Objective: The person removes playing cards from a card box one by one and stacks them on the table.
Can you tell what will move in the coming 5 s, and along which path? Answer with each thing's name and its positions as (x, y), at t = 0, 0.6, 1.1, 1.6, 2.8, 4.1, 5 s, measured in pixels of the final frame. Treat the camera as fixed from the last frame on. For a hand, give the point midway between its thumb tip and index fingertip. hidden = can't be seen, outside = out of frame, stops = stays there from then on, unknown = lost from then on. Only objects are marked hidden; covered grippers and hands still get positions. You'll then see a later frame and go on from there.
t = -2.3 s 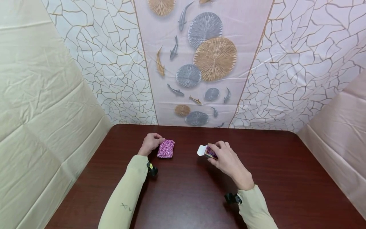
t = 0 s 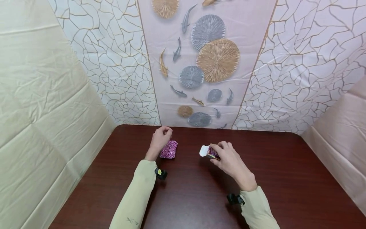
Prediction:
left hand: (175, 130) (189, 134) (200, 139) (207, 143) (212, 149) (207, 145) (197, 141)

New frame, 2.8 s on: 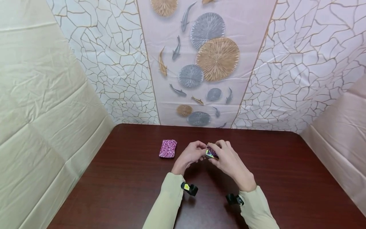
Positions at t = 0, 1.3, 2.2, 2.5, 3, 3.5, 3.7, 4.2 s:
pink patterned playing card: hidden (205, 147) (200, 146) (198, 144) (194, 144) (185, 144) (182, 144) (174, 143)
left hand: (211, 148) (206, 145) (196, 141) (193, 140) (190, 138) (183, 137) (180, 135) (176, 134)

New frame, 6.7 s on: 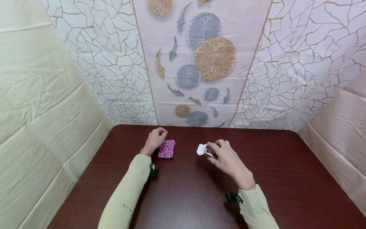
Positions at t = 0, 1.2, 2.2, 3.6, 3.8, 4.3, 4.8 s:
left hand: (171, 132) (188, 133) (205, 143) (207, 150) stops

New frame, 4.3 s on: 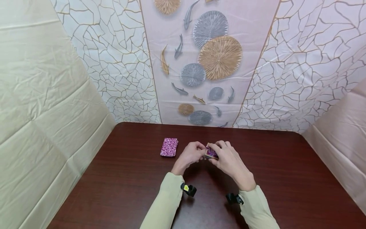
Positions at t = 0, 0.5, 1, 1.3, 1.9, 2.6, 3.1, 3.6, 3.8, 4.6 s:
pink patterned playing card: hidden (207, 146) (206, 148) (205, 148) (203, 147) (201, 146) (199, 144) (196, 142) (193, 141) (181, 141)
left hand: (209, 150) (208, 150) (207, 150) (205, 149) (202, 146) (198, 143) (194, 140) (191, 136) (188, 134) (181, 132)

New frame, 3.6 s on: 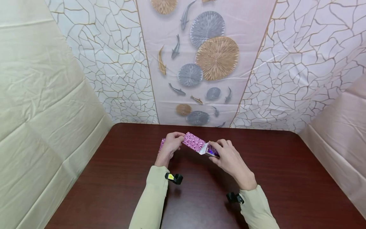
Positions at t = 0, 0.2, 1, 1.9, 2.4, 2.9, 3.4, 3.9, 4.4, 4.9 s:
pink patterned playing card: (194, 142) (191, 141) (179, 143) (170, 145) (168, 147) stops
left hand: (188, 136) (186, 135) (179, 132) (170, 136) (169, 137) (169, 137) (170, 138) (169, 137) (170, 134) (174, 132)

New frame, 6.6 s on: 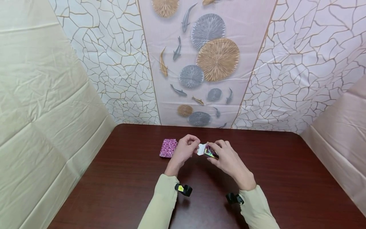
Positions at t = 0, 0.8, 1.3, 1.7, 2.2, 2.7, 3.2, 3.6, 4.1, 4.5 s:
left hand: (202, 141) (208, 147) (208, 148) (208, 149) (207, 149) (206, 147) (203, 146) (200, 144) (196, 144) (194, 143)

